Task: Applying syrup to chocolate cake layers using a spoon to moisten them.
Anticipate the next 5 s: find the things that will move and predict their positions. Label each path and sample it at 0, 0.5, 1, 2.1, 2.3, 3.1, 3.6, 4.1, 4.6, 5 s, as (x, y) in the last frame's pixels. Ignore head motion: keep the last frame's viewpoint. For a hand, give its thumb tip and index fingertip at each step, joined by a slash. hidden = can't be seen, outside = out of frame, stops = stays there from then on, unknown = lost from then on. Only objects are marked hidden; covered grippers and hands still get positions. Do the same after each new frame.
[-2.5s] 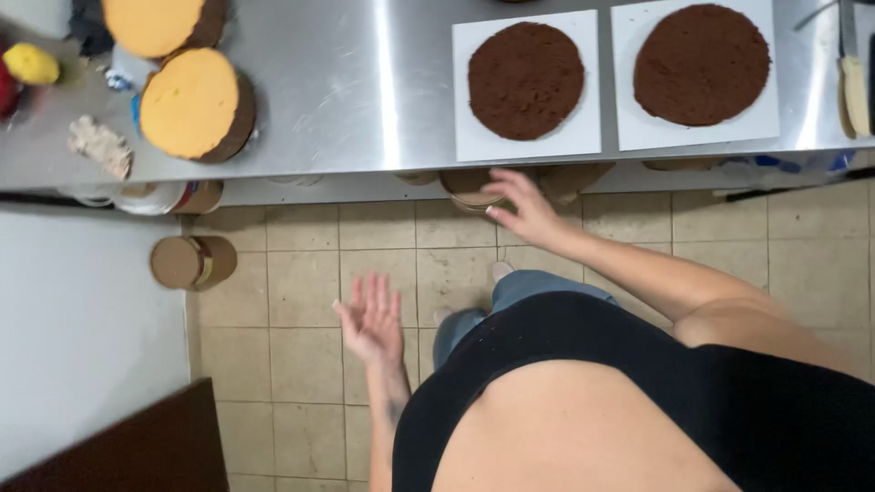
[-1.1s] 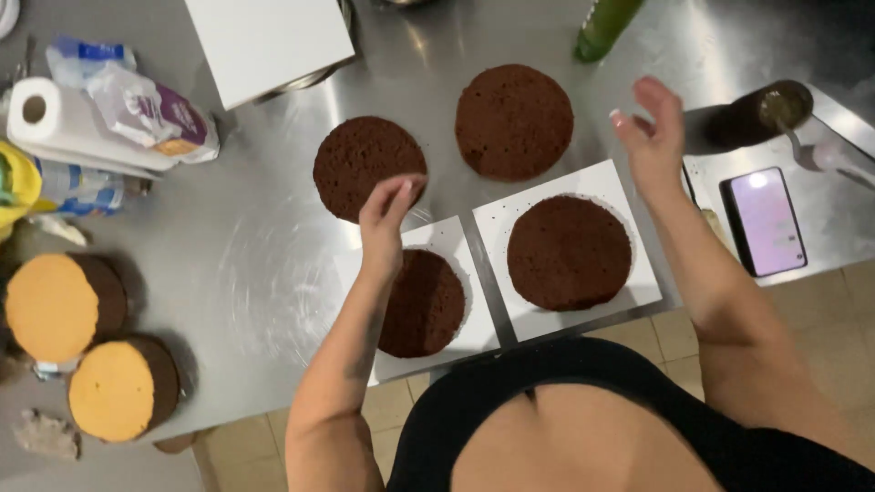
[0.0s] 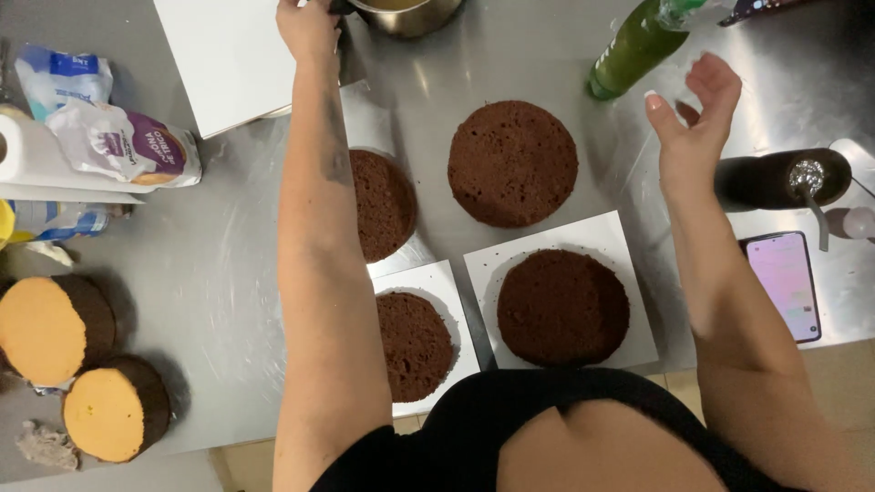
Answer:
steel pot of syrup: (406, 14) (408, 76) hidden (387, 77) (389, 85) (376, 138) (360, 239) stops
large chocolate cake layer: (513, 163) (513, 163) (509, 171) (526, 197) stops
green plastic bottle: (640, 48) (640, 48) (640, 48) (608, 79) (604, 83) (608, 71) (601, 123) (492, 342) (462, 337) (456, 325)
green bottle cap: (682, 5) hidden hidden hidden hidden hidden (601, 126) (443, 437) outside (356, 478)
clear plastic film scrap: (711, 14) hidden hidden hidden hidden hidden (639, 141) (469, 436) outside (369, 478)
left hand: outside (344, 76)/(356, 79) (444, 200)/(441, 191) (310, 78)/(334, 84) (329, 81)/(344, 88) (351, 220)/(384, 219) (375, 327)/(375, 310) outside outside outside/(398, 477)
right hand: (651, 103)/(704, 59) (580, 164)/(589, 138) (570, 171)/(566, 159) (579, 109)/(638, 53) (579, 106)/(626, 58) (574, 91)/(615, 57) (549, 209)/(593, 154) (481, 442)/(431, 363) (435, 423)/(416, 363) (403, 420)/(404, 356)

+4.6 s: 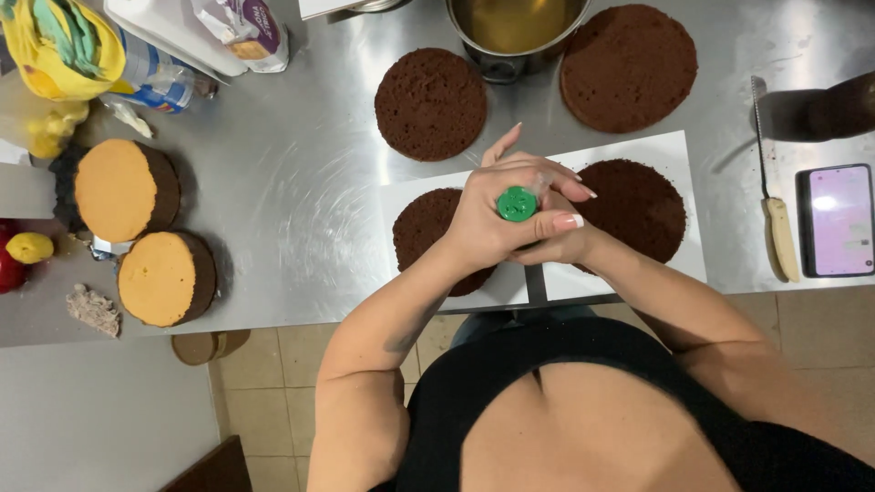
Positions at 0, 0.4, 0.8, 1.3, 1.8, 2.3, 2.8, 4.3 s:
green plastic bottle: (521, 225) (516, 211) (524, 193) (512, 233) (523, 177) (517, 193) (515, 203) (571, 163)
green bottle cap: (515, 204) (496, 188) (511, 168) (501, 201) (499, 148) (503, 153) (494, 176) (474, 99)
clear plastic film scrap: (540, 187) (517, 177) (513, 182) (506, 194) (504, 164) (510, 168) (503, 175) (476, 115)
left hand: (577, 227)/(554, 222) (558, 186)/(534, 196) (540, 212)/(545, 161) (545, 240)/(521, 227) (528, 199)/(528, 135) (523, 176)/(518, 124) (507, 215)/(522, 126) (493, 116)/(482, 83)
right hand: (514, 253)/(504, 192) (481, 248)/(497, 179) (498, 236)/(501, 173) (509, 267)/(494, 204) (498, 212)/(513, 161) (503, 230)/(503, 172) (505, 244)/(493, 186) (542, 200)/(562, 145)

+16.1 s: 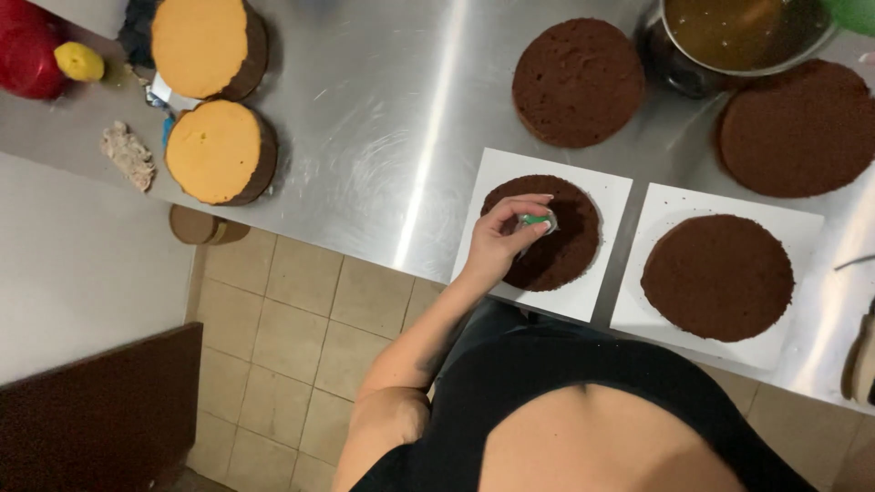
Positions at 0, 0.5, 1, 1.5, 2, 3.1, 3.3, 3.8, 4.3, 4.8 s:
green plastic bottle: hidden hidden (868, 59) (846, 132) outside (859, 154) stops
green bottle cap: (536, 220) (519, 217) (548, 209) (598, 206) (653, 196) (779, 219) (799, 222) (781, 233) (785, 241) (785, 241)
clear plastic film scrap: (545, 227) (528, 225) (567, 218) (620, 222) (690, 203) (799, 196) (815, 149) (849, 39) (868, 32) hidden
left hand: (553, 232)/(548, 216) (534, 227)/(530, 210) (554, 221)/(556, 206) (600, 224)/(607, 198) (654, 212)/(668, 191) (753, 200)/(795, 192) (788, 156)/(806, 144) (788, 90)/(843, 51) (698, 158)/(727, 140) (575, 180)/(596, 161)

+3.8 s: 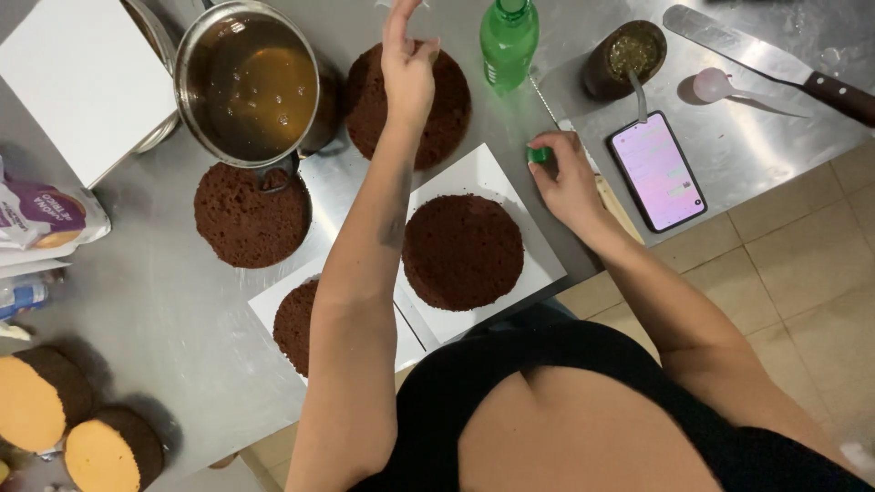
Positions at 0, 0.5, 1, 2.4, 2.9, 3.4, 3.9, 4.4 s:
mate cup with metal straw: (626, 60) (626, 60) (594, 123) outside outside outside (699, 139) (662, 72)
left hand: (431, 50)/outside (407, 194)/(405, 170) (346, 298)/(340, 281) (356, 418)/(356, 407) (397, 373)/(395, 360) (436, 324)/(437, 311) (476, 329)/(479, 315) (482, 337)/(482, 323)
right hand: (536, 168)/(535, 146) (598, 124)/(681, 39) (566, 147)/(615, 85) outside outside (616, 476)/(660, 383) (653, 139)/(718, 69) (634, 77)/(681, 21)

